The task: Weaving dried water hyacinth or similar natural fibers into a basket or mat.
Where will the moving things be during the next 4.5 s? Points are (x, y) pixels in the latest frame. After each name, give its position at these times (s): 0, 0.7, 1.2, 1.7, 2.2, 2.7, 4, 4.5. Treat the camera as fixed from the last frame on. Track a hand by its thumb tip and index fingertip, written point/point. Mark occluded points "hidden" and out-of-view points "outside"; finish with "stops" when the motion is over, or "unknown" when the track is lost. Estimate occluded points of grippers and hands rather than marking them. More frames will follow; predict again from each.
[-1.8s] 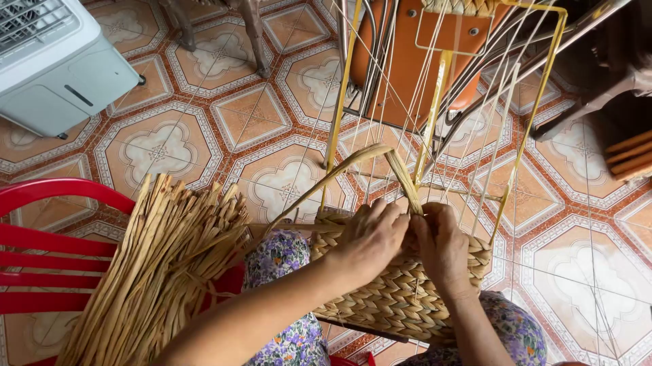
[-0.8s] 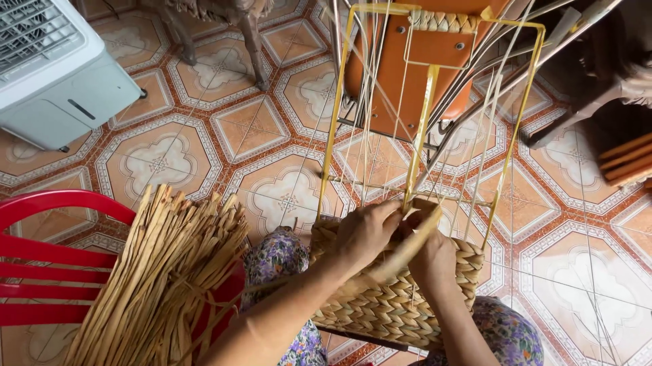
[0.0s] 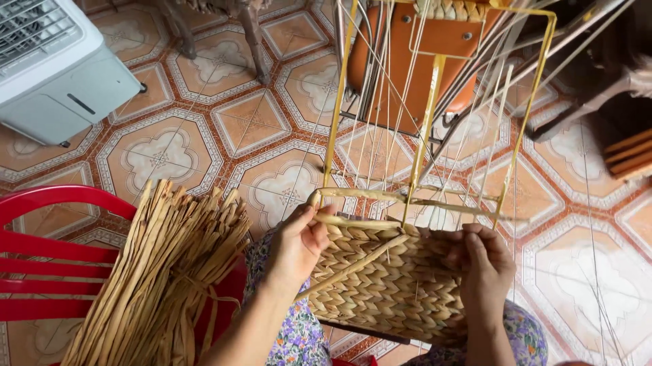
dried water hyacinth weaving strand: (357, 193) (296, 216) (283, 236) (249, 236) (285, 241) (274, 248) (202, 273) (219, 230)
left hand: (314, 207)/(328, 211) (236, 183)/(260, 194) (390, 249)/(406, 216) (383, 204)/(376, 192) (399, 209)/(399, 210) (352, 225)/(345, 216) (322, 142)/(355, 140) (329, 232)/(317, 228)
right hand: (472, 235)/(466, 228) (467, 238)/(461, 231) (440, 231)/(431, 225) (390, 222)/(391, 213) (406, 221)/(407, 213) (392, 219)/(394, 215) (384, 216)/(375, 213) (379, 211)/(382, 210)

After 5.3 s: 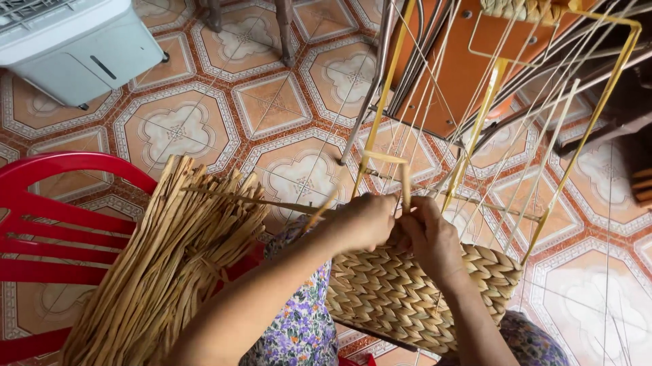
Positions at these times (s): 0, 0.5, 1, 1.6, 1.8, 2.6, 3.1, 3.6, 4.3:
dried water hyacinth weaving strand: (285, 205) (271, 218) (276, 212) (298, 183) (294, 181) (325, 138) (296, 213) (269, 163) (277, 182)
left hand: (393, 218)/(390, 217) (392, 211)/(378, 179) (356, 228)/(372, 205) (375, 224)/(371, 229) (360, 184)/(349, 193) (361, 172)/(376, 158) (359, 237)/(351, 212) (371, 202)/(351, 191) (345, 209)/(342, 190)
right hand: (404, 217)/(406, 209) (393, 217)/(390, 219) (408, 214)/(408, 204) (389, 216)/(386, 215) (382, 221)/(385, 208) (382, 208)/(378, 209) (389, 206)/(391, 203) (367, 212)/(368, 202) (366, 208)/(359, 207)

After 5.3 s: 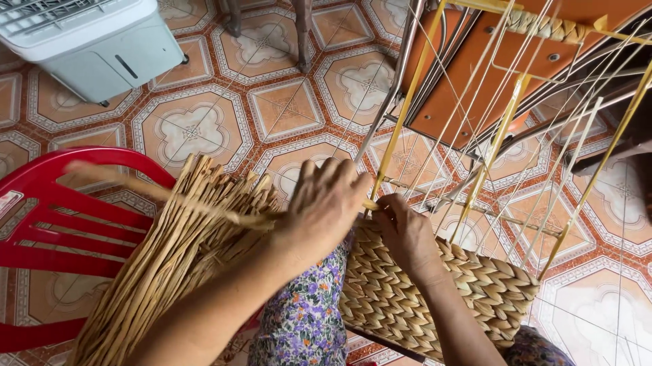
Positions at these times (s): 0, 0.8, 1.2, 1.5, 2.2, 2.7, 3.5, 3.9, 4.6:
dried water hyacinth weaving strand: (219, 211) (465, 185) (391, 186) (316, 193) (303, 147) (304, 162) (338, 166) (393, 213) (437, 243)
left hand: (346, 197)/(358, 175) (356, 193)/(360, 195) (336, 182)/(334, 187) (232, 154)/(264, 160) (363, 208)/(365, 214) (374, 207)/(382, 208) (372, 212)/(385, 203) (398, 215)/(396, 212) (383, 214)/(381, 212)
right hand: (378, 213)/(379, 205) (376, 223)/(378, 213) (454, 209)/(442, 202) (374, 210)/(370, 194) (345, 182)/(355, 183) (395, 199)/(396, 191) (398, 262)/(386, 251) (417, 250)/(426, 228) (403, 212)/(402, 209)

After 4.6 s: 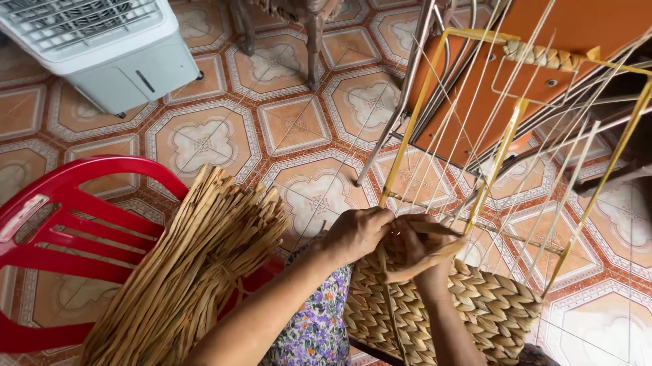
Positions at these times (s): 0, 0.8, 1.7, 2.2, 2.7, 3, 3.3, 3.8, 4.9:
dried water hyacinth weaving strand: (438, 254) (472, 215) (475, 237) (462, 283) (440, 259) (473, 267) (509, 246) (485, 189) (476, 239)
left hand: (386, 225)/(384, 223) (393, 218)/(393, 224) (404, 232)/(403, 228) (407, 224)/(406, 218) (400, 208)/(400, 200) (413, 220)/(411, 216) (417, 231)/(408, 227) (416, 224)/(417, 221) (434, 243)/(433, 237)
right hand: (405, 224)/(404, 221) (440, 237)/(431, 236) (451, 241)/(439, 229) (422, 237)/(421, 229) (443, 257)/(458, 259) (438, 268)/(443, 262) (450, 237)/(453, 232) (470, 228)/(456, 226) (474, 254)/(465, 238)

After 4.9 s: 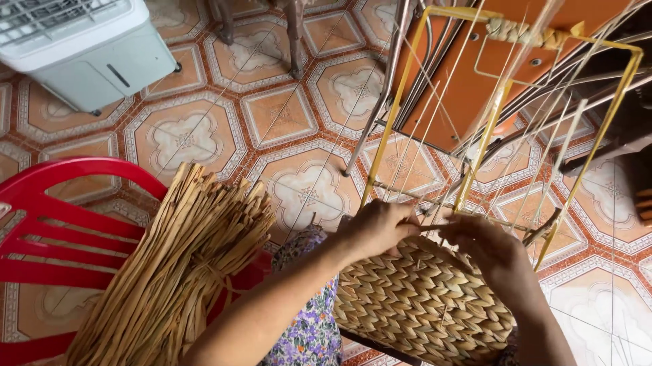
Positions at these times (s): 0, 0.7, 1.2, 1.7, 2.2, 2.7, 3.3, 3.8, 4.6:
dried water hyacinth weaving strand: (458, 226) (450, 249) (438, 264) (439, 264) (445, 263) (436, 260) (473, 282) (473, 282) (479, 288)
long dried water hyacinth strand: hidden hidden hidden hidden hidden (173, 253) (312, 269) (462, 286) (513, 299)
left hand: (416, 232)/(415, 225) (425, 231)/(426, 226) (357, 219)/(354, 227) (357, 231)/(355, 219) (374, 231)/(375, 220) (194, 229)/(192, 230) (394, 257)/(397, 256) (424, 232)/(421, 223) (418, 229)/(415, 222)
right hand: (456, 242)/(446, 225) (447, 246)/(457, 242) (454, 255)/(467, 264) (456, 259)/(472, 264) (460, 275)/(469, 267) (454, 282)/(457, 271) (446, 270)/(441, 252) (589, 285)/(582, 275) (429, 243)/(441, 236)

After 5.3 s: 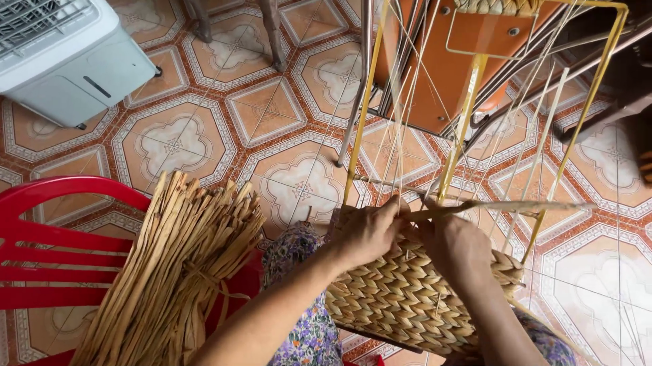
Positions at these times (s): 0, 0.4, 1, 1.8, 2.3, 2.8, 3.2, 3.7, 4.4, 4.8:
wire basket frame with woven panel: (430, 232) (428, 230) (428, 231) (432, 230) (431, 228) (433, 232) (436, 240) (455, 258) (447, 238) (447, 231)
dried water hyacinth weaving strand: (499, 206) (513, 212) (494, 256) (527, 225) (504, 222) (446, 257) (446, 257) (469, 279) (464, 282) (464, 282)
long dried water hyacinth strand: (499, 295) (461, 274) (464, 279) (468, 204) (490, 217) (410, 283) (406, 193) (445, 213) (489, 273) (567, 299)
left hand: (402, 218)/(400, 213) (409, 218)/(408, 218) (403, 212)/(401, 207) (417, 233)/(419, 227) (415, 223)/(418, 228) (418, 218)/(419, 215) (349, 200)/(359, 201) (366, 201)/(374, 200) (361, 192)/(369, 196) (362, 188)/(361, 178)
right hand: (421, 223)/(427, 207) (461, 227)/(451, 216) (466, 256)/(477, 254) (437, 225)/(439, 214) (444, 220)/(436, 220) (456, 237)/(451, 228) (483, 252)/(474, 246) (547, 294)/(529, 289) (559, 296)/(546, 290) (568, 312)/(547, 296)

